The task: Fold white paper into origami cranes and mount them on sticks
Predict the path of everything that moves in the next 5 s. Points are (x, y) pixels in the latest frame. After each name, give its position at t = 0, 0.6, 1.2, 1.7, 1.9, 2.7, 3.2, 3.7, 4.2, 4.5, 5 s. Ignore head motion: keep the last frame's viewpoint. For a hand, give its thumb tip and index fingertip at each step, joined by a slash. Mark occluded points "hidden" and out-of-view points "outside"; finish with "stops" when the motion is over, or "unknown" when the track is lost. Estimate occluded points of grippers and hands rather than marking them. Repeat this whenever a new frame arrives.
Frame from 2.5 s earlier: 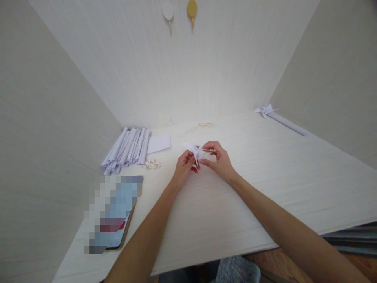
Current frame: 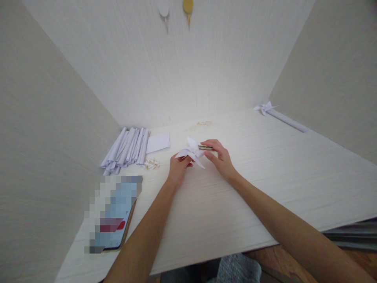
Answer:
left hand: (194, 155)/(193, 155) (196, 157)/(195, 156) (196, 157)/(196, 156) (194, 157)/(194, 156) (194, 157)/(193, 155) (192, 154)/(191, 154) (199, 158)/(199, 160) stops
right hand: (203, 152)/(199, 146) (196, 160)/(194, 150) (199, 157)/(195, 152) (204, 152)/(199, 145) (203, 153)/(199, 148) (208, 149)/(202, 146) (202, 153)/(203, 154) (201, 155)/(202, 157) stops

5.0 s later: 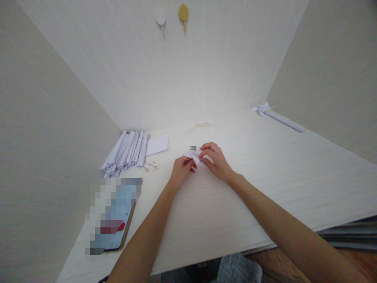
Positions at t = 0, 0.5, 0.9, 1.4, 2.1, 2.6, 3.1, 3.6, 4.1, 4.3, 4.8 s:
white folded paper pinwheel: (195, 157) (198, 159) (197, 158) (197, 156) (193, 154) (194, 156) (197, 157) (197, 157) (201, 153) (204, 151) (205, 148)
left hand: (196, 161)/(198, 161) (197, 161)/(198, 162) (198, 161)/(198, 163) (198, 157)/(196, 164) (192, 157)/(191, 157) (194, 160)/(192, 158) (195, 163)/(193, 164) (196, 162)/(195, 164) (191, 156)/(192, 160) (192, 155)/(193, 162) (187, 155)/(185, 151)
right hand: (200, 158)/(199, 159) (199, 157)/(198, 158) (199, 156)/(198, 157) (201, 155)/(200, 157) (206, 145)/(205, 146) (203, 149)/(202, 150) (201, 156)/(197, 153) (199, 158)/(198, 153) (203, 156)/(202, 150) (204, 154)/(204, 148) (204, 153)/(205, 146)

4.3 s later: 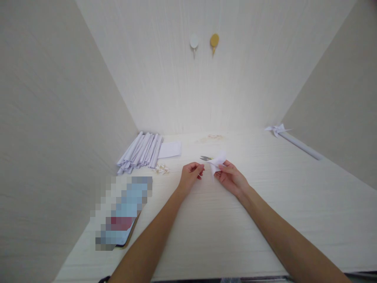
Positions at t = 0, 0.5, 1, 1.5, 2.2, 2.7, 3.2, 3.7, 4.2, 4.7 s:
rolled white paper stick: hidden hidden hidden hidden (194, 164) (199, 177) (198, 179) (198, 181) (195, 191) (195, 191)
left hand: (204, 165)/(204, 171) (198, 164)/(197, 159) (161, 147)/(161, 145) (159, 149)/(160, 147) (195, 159)/(196, 160) (202, 172)/(201, 170) (204, 175)/(201, 174) (205, 176)/(207, 168) (199, 184)/(200, 167) (189, 164)/(196, 161)
right hand: (216, 167)/(217, 160) (217, 165)/(219, 158) (218, 163)/(219, 158) (219, 162)/(221, 157) stops

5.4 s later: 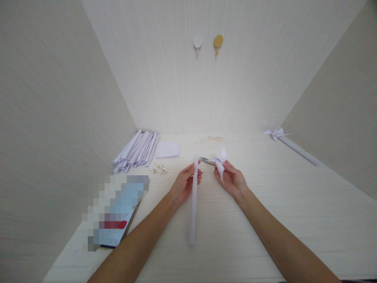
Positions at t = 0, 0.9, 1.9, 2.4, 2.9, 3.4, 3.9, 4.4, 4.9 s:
white folded paper pinwheel: (220, 163) (214, 166) (209, 168) (210, 169) (210, 171) (207, 168) (177, 155) (184, 145) (184, 146)
rolled white paper stick: (194, 200) (200, 214) (199, 217) (199, 217) (199, 220) (204, 217) (198, 185) (201, 178) (203, 176)
left hand: (198, 167)/(200, 163) (212, 180)/(210, 178) (214, 181)/(212, 179) (214, 184)/(211, 179) (215, 183)/(210, 183) (213, 180)/(208, 180) (188, 160)/(182, 165) (202, 171)/(200, 175) (204, 174)/(206, 173)
right hand: (221, 164)/(224, 159) (216, 167)/(216, 163) (213, 169)/(212, 157) (213, 170)/(214, 156) (213, 171)/(212, 157) (216, 166)/(216, 156) (193, 186)/(196, 189) (198, 179)/(199, 182) (202, 176)/(203, 181)

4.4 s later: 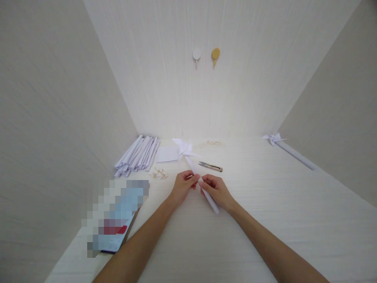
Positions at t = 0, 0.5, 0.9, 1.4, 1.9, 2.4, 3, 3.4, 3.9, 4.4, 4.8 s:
white folded paper pinwheel: (184, 149) (184, 150) (182, 151) (183, 150) (186, 147) (180, 150) (182, 152) (179, 152) (202, 128) (263, 130) (261, 139)
rolled white paper stick: (201, 182) (203, 181) (204, 181) (204, 182) (204, 180) (201, 182) (200, 182) (196, 175) (219, 150) (280, 146) (279, 154)
left hand: (202, 176)/(199, 179) (204, 178)/(206, 177) (204, 179)/(206, 176) (203, 179)/(202, 183) (202, 180)/(201, 188) (202, 177)/(204, 177) (204, 177)/(201, 184) (201, 174)/(200, 181) (202, 175)/(204, 178) (206, 179)/(206, 182) (206, 178)/(206, 181)
right hand: (197, 183)/(199, 187) (201, 180)/(202, 185) (203, 178)/(204, 192) (204, 180)/(201, 189) (206, 180)/(204, 185) (203, 182)/(202, 187) (200, 180)/(203, 186) (199, 184)/(200, 185) (224, 159)/(224, 160) (283, 151)/(281, 151) (281, 156)/(280, 157)

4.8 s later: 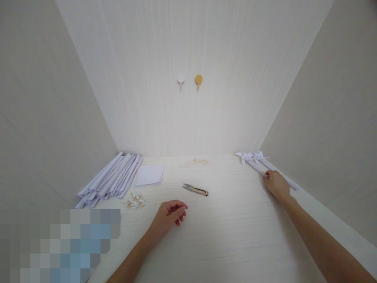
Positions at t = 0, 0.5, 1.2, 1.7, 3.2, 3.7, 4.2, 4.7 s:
left hand: (187, 208)/(188, 210) (188, 207)/(188, 210) (179, 201)/(174, 223) (178, 200)/(171, 223) (157, 175)/(153, 182) (158, 181)/(154, 179) (157, 178)/(153, 180) (153, 181)/(158, 180)
right hand: (264, 175)/(264, 176) (267, 174)/(267, 174) (202, 178)/(209, 193) (181, 207)/(182, 217) (178, 209)/(181, 219) stops

